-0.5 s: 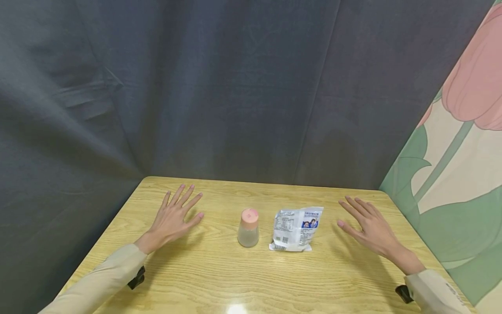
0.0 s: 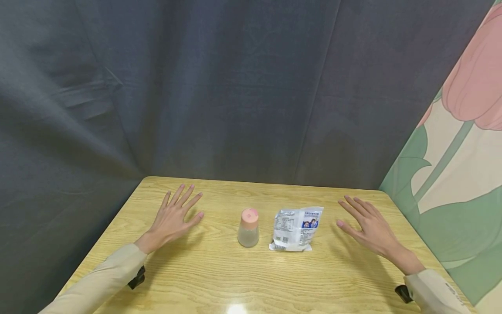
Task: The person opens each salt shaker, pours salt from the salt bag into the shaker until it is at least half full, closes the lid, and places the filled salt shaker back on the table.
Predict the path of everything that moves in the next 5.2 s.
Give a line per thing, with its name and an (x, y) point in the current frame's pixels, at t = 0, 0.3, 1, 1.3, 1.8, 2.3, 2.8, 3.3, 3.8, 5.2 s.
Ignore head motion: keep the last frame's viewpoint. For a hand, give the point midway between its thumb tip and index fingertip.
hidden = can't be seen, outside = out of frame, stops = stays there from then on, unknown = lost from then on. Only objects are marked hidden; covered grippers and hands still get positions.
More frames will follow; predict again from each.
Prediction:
right hand: (344, 213) (344, 212) (343, 211) (343, 211) (343, 209) (343, 208) (339, 208) (335, 208) (333, 208) (321, 210)

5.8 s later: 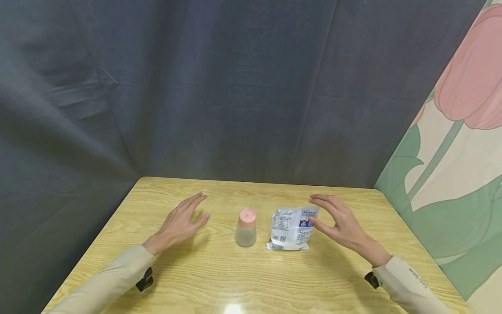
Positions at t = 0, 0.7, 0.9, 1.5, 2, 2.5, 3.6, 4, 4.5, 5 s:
left hand: (213, 205) (216, 207) (217, 207) (219, 207) (222, 208) (224, 209) (229, 212) (231, 213) (236, 216) (238, 220)
right hand: (315, 211) (307, 209) (305, 210) (296, 209) (289, 210) (280, 210) (263, 216) (256, 218) (251, 217) (247, 218)

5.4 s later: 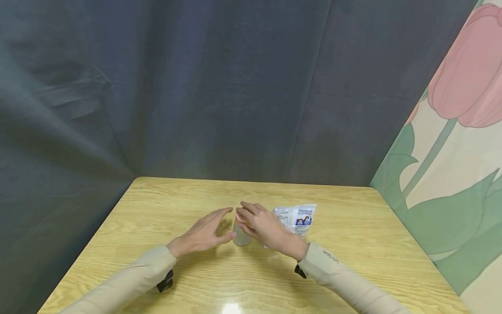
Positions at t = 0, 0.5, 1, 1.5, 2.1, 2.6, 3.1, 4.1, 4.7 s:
left hand: (239, 220) (241, 221) (249, 227) (254, 229) (255, 227) (254, 228) (260, 229) (257, 235) (258, 240)

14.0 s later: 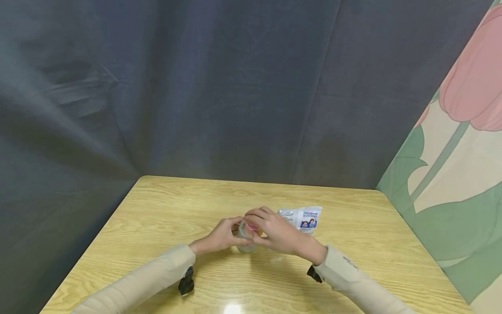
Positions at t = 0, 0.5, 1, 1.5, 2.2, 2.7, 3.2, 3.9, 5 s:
pink salt shaker lid: (253, 225) (254, 227) (254, 229) (256, 230) (258, 233) (261, 238) (265, 245) (266, 252) (265, 260)
right hand: (252, 226) (253, 228) (253, 231) (255, 231) (256, 233) (260, 239) (264, 247) (266, 254) (265, 262)

